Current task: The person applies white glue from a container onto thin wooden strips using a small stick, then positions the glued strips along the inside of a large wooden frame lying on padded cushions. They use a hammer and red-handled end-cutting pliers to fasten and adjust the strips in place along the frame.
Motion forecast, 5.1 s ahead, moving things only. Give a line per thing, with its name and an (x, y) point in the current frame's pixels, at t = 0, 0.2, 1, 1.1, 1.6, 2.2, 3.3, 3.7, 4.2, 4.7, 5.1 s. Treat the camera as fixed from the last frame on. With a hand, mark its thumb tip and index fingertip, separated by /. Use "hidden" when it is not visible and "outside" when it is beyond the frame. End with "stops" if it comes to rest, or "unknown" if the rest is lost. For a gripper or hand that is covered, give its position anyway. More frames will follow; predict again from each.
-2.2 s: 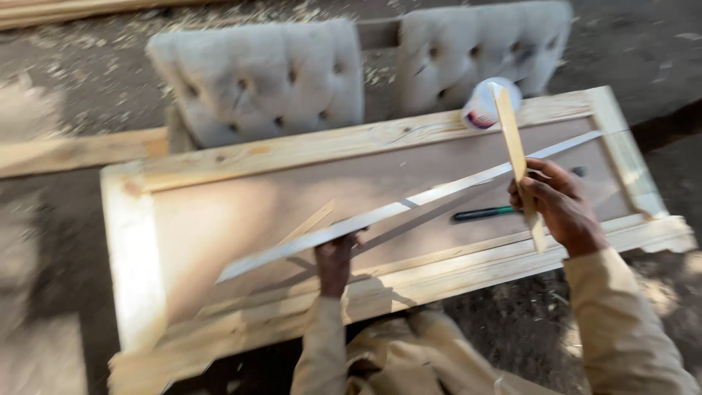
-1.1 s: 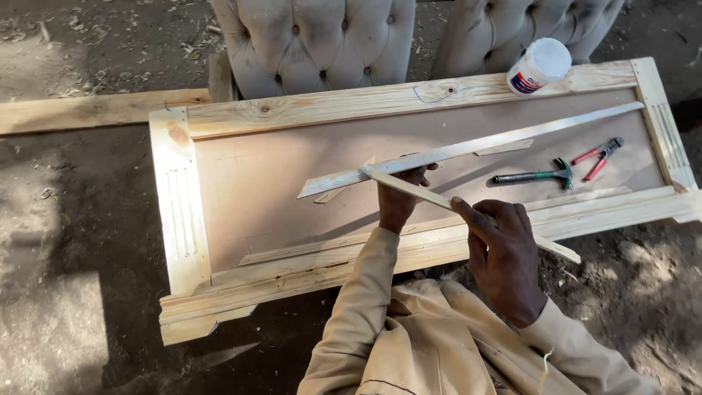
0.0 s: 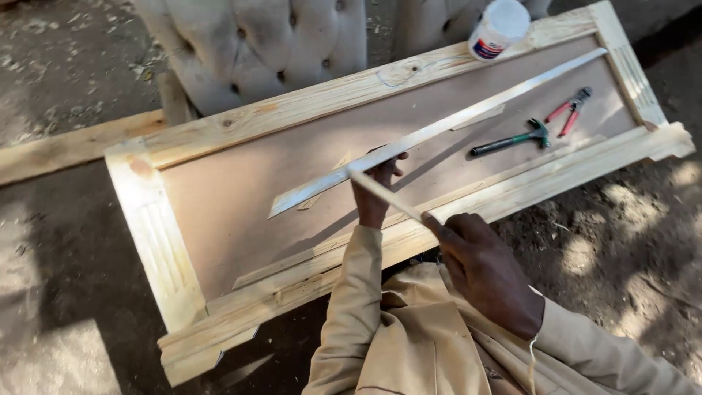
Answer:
long thin wooden strip: (441, 125) (450, 121) (449, 102) (442, 102) (463, 86) (461, 123) (451, 123) (437, 128) (432, 129) (440, 113) (420, 104)
flat wooden glue stick: (422, 218) (437, 207) (587, 36) (567, 1) outside (545, 49) outside stops
left hand: (394, 156)/(400, 155) (395, 158)/(403, 156) (357, 145)/(366, 151) (357, 141)/(363, 146) (340, 148)/(344, 154) (347, 164)/(344, 174) (356, 172)/(357, 178) (354, 179)/(353, 184) (350, 178)/(350, 182) (329, 178)/(332, 179) (303, 147)/(310, 143)
right hand: (444, 248)/(425, 214) (450, 237)/(432, 216) (595, 17)/(587, 8) outside (526, 68)/(521, 65) (541, 53)/(539, 43) (442, 107)/(426, 94) (438, 100)/(422, 109) (440, 78)/(421, 59) (504, 101)/(479, 94) (478, 97)/(469, 89)

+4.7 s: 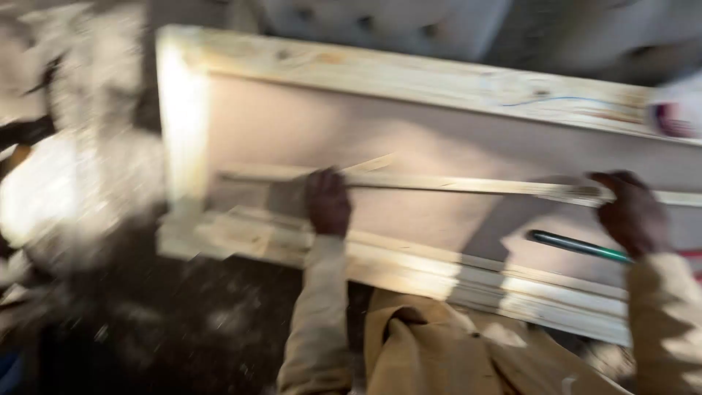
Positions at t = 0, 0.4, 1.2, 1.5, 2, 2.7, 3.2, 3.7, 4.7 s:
long thin wooden strip: (505, 187) (491, 159) (486, 154) (493, 155) (460, 149) (480, 147) (602, 165) outside outside
green claw hammer: (598, 250) (598, 250) (598, 250) (598, 250) (598, 250) (598, 250) (610, 261) outside outside
left hand: (335, 187)/(337, 190) (324, 141)/(332, 142) (337, 138)/(337, 133) (335, 137)/(336, 133) (330, 128)/(330, 134) (338, 131)/(338, 115) (654, 231)/(654, 229) outside outside
right hand: (607, 211)/(586, 180) (582, 181)/(580, 165) (567, 270)/(567, 259) (562, 282)/(560, 275) (559, 288)/(555, 278) (582, 291)/(577, 281) (627, 252)/(622, 264) outside outside

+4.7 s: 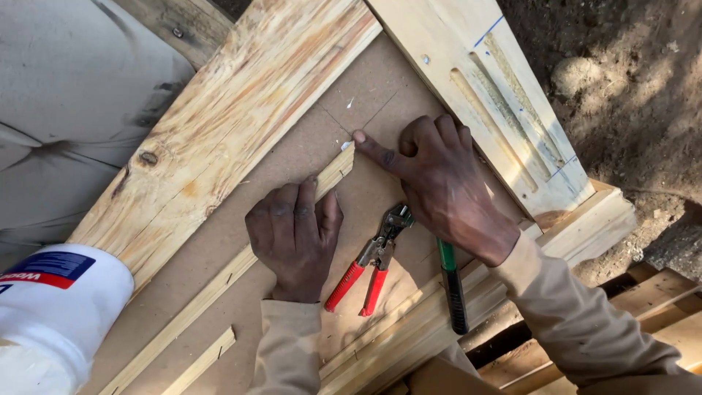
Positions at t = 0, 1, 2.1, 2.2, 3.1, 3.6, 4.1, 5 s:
long thin wooden strip: (175, 327) (133, 372) (192, 291) (191, 292) (152, 344) outside outside outside
green claw hammer: (448, 261) (448, 261) (442, 247) (442, 247) (441, 245) (407, 253) (377, 246) (389, 308)
left hand: (331, 194)/(311, 185) (320, 197)/(305, 191) (334, 179)/(316, 169) (334, 178)/(316, 168) (324, 188)/(316, 175) (322, 201)/(314, 181) (327, 205)/(319, 183) (309, 219)/(299, 202)
right hand: (406, 151)/(358, 134) (336, 43)/(358, 23) (434, 265)/(452, 234) (433, 265)/(450, 237) (441, 273)/(437, 253) (419, 287)/(421, 248) (402, 282)/(391, 245) (392, 334)/(403, 283)

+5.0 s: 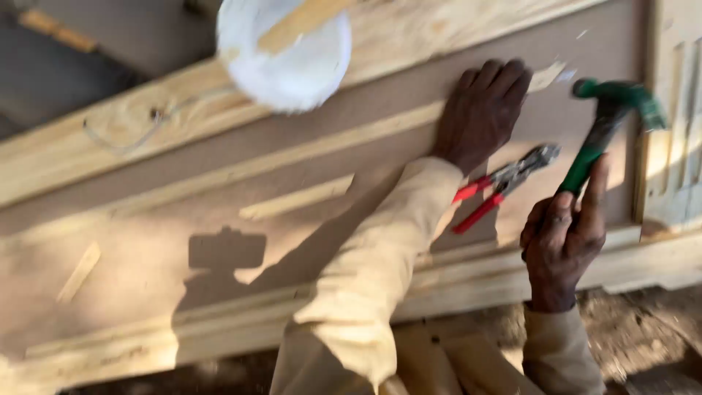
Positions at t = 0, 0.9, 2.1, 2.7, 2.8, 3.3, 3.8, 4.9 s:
long thin wooden strip: (186, 189) (145, 209) (152, 212) (138, 212) (143, 211) (159, 200) (163, 201) (169, 204)
green claw hammer: (584, 162) (364, 244) (392, 236) (390, 233) (390, 232) (387, 222) (386, 193) (395, 208)
left hand: (508, 95)/(515, 73) (189, 204)/(189, 186) (205, 195)/(206, 185) (200, 194)/(204, 182) (199, 192)/(202, 182) (319, 172)/(321, 152) (339, 142)/(342, 130) (347, 146)/(346, 132)
right hand: (557, 198)/(589, 159) (380, 272)/(398, 239) (400, 269)/(421, 238) (401, 264)/(422, 234) (400, 265)/(422, 234) (396, 263)/(418, 228) (396, 236)/(420, 199) (404, 234)/(418, 195)

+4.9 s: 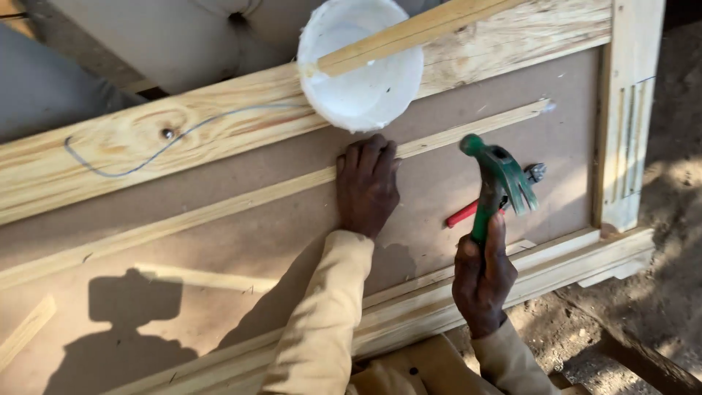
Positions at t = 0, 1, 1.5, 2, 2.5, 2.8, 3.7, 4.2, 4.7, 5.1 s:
long thin wooden strip: (186, 219) (163, 230) (148, 233) (153, 230) (135, 241) (130, 238) (84, 273) (105, 272) (57, 317) outside
green claw hammer: (486, 214) (230, 333) (200, 335) (139, 334) (88, 333) (96, 344) (198, 312) (245, 316) (173, 376) outside
short mitred wooden strip: (26, 332) (75, 335) (153, 352) stops
left hand: (400, 157)/(393, 144) outside (7, 280)/(1, 269) (30, 274)/(15, 270) (20, 276)/(6, 273) (27, 280)/(8, 270) (12, 304)/(12, 279) (26, 296)/(16, 281) outside outside
right hand: (465, 240)/(479, 204) (227, 380)/(243, 331) (196, 373)/(207, 334) (137, 380)/(146, 335) (97, 369)/(93, 332) (102, 376)/(86, 349) (201, 350)/(204, 314) (248, 346)/(247, 321) (141, 365)/(127, 331) outside/(14, 394)

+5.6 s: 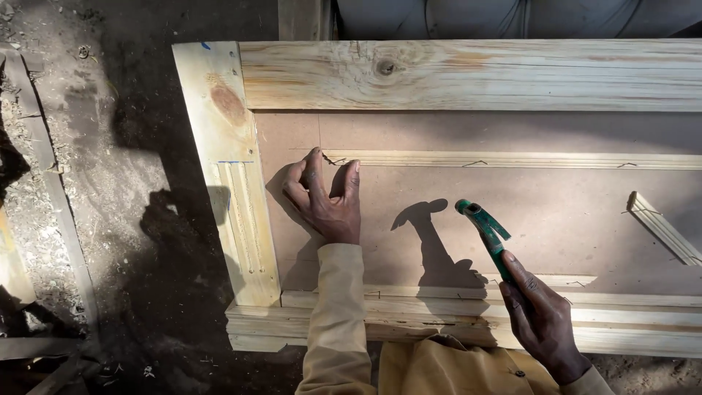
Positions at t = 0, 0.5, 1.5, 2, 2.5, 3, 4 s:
long thin wooden strip: (581, 160) (570, 159) (560, 180) (659, 175) (670, 165) (674, 168) outside
green claw hammer: (498, 255) (433, 222) (361, 223) (530, 252) (526, 224) (553, 245) (669, 204)
left hand: (355, 160)/(316, 151) (350, 159)/(313, 151) (351, 179)/(313, 166) (438, 182)/(432, 161) (474, 168)/(469, 160) (475, 171)/(465, 160) (471, 273)/(476, 261)
right hand: (506, 291)/(509, 256) (444, 251)/(438, 220) (381, 244)/(356, 217) (524, 285)/(537, 249) (527, 256)/(538, 224) (549, 281)/(565, 250) (636, 212)/(698, 192)

